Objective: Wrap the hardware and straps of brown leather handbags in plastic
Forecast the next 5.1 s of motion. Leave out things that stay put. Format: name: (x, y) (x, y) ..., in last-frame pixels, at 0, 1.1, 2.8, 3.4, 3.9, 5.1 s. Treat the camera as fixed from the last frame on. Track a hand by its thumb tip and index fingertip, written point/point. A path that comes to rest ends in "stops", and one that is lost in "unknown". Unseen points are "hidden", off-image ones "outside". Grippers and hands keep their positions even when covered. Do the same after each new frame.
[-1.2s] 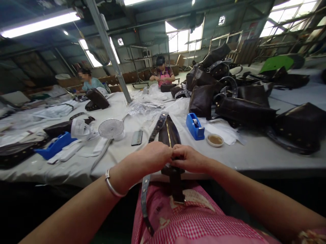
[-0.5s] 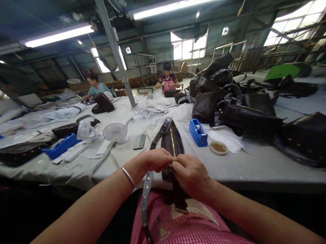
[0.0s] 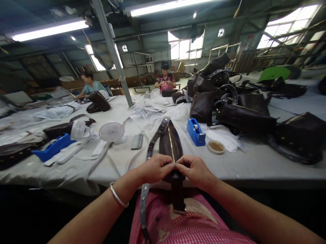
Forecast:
left hand: (176, 167)/(169, 173) (177, 166)/(172, 172) (181, 165)/(174, 172) (180, 172)/(178, 181) (179, 175)/(179, 182) (172, 168)/(169, 172)
right hand: (175, 165)/(176, 168) (181, 171)/(175, 168) (203, 131)/(205, 131) (184, 167)/(192, 173) (182, 171)/(188, 177) (177, 175)/(178, 173)

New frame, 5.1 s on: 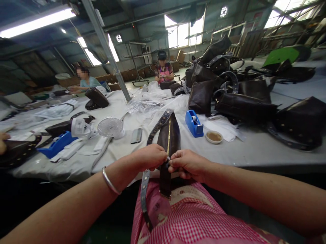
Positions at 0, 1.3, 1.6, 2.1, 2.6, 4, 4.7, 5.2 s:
brown leather handbag with studded strap: (169, 139) (168, 137) (168, 135) (168, 137) (165, 138) (166, 140) (169, 141) (167, 150)
small piece of white plastic wrap: (169, 159) hidden hidden hidden (160, 158) hidden hidden hidden
left hand: (166, 159)/(163, 163) (159, 170)/(160, 174) (160, 168)/(161, 172) (161, 160)/(157, 169) (160, 157)/(156, 163) (161, 156)/(165, 160) (163, 154)/(166, 160) (167, 155)/(167, 164)
right hand: (170, 165)/(171, 163) (167, 160)/(158, 156) (163, 159)/(162, 163) (166, 161)/(164, 164) (166, 155)/(163, 156) (176, 158)/(171, 151) (163, 155)/(171, 166) (163, 138)/(167, 147)

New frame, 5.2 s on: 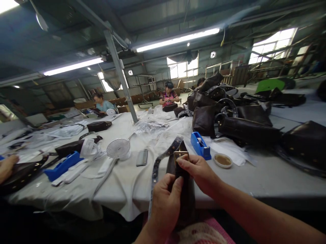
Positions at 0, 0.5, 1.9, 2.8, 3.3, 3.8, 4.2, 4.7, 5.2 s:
brown leather handbag with studded strap: (181, 174) (180, 174) hidden hidden (184, 163) (181, 170) (178, 177) (180, 171) (180, 172)
clear plastic sleeve: hidden hidden (229, 145) (229, 142) (193, 173) (181, 198) (191, 158) (189, 163) (189, 165)
right hand: (178, 161)/(180, 170) (174, 152)/(178, 160) (231, 151)/(233, 153) (227, 140)/(228, 140) (200, 168)/(201, 179) (197, 216)/(202, 228) (193, 175)/(197, 182) (189, 162)/(190, 170) (189, 164)/(189, 174)

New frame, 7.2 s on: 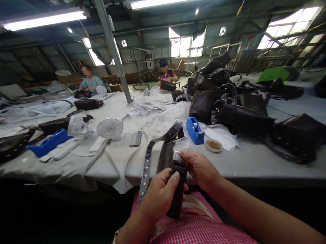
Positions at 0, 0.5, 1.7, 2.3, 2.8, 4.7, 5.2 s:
brown leather handbag with studded strap: (169, 161) (168, 159) (170, 158) (172, 154) (177, 147) (177, 149) (182, 146)
clear plastic sleeve: (180, 148) (178, 139) (175, 145) (172, 147) (174, 144) (171, 148) (172, 151)
left hand: (180, 172)/(182, 179) (177, 169)/(179, 178) (173, 167)/(172, 175) (168, 163)/(168, 166) (170, 165)/(169, 170) (171, 164)/(172, 170) unknown
right hand: (181, 151)/(181, 162) (178, 155)/(177, 168) (178, 171)/(177, 173) (178, 166)/(179, 175) (177, 164)/(178, 170) (179, 168)/(177, 173) (182, 162)/(181, 163)

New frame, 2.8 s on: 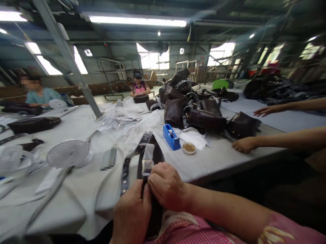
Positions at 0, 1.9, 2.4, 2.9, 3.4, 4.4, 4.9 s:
clear plastic sleeve: (148, 160) (144, 165) (146, 168) (147, 172) (145, 169) (150, 170) (177, 225)
right hand: (151, 183)/(154, 189) (154, 187)/(153, 193) (158, 178)/(157, 180) (160, 187)/(161, 191) (155, 196)/(152, 200) (161, 169)/(154, 165) (168, 225)/(156, 219)

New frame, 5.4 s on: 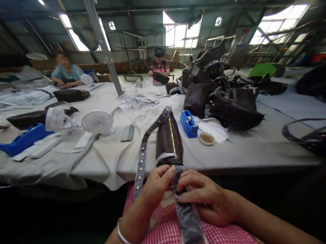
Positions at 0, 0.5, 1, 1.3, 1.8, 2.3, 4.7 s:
brown leather handbag with studded strap: (169, 142) (172, 142) (169, 136) (168, 137) (171, 136) (169, 140) (200, 142)
clear plastic sleeve: (186, 210) (188, 203) (182, 146) (176, 150) (181, 148) (180, 147) (73, 85)
left hand: (177, 168)/(178, 176) (174, 167)/(177, 174) (178, 153)/(181, 156) (175, 145)/(178, 148) (189, 155)/(188, 154) (182, 154)/(183, 164) unknown
right hand: (193, 202)/(179, 199) (187, 171)/(179, 163) (182, 166)/(175, 165) (187, 162)/(175, 162) (184, 129)/(176, 128) (181, 118)/(176, 122) (167, 198)/(156, 196)

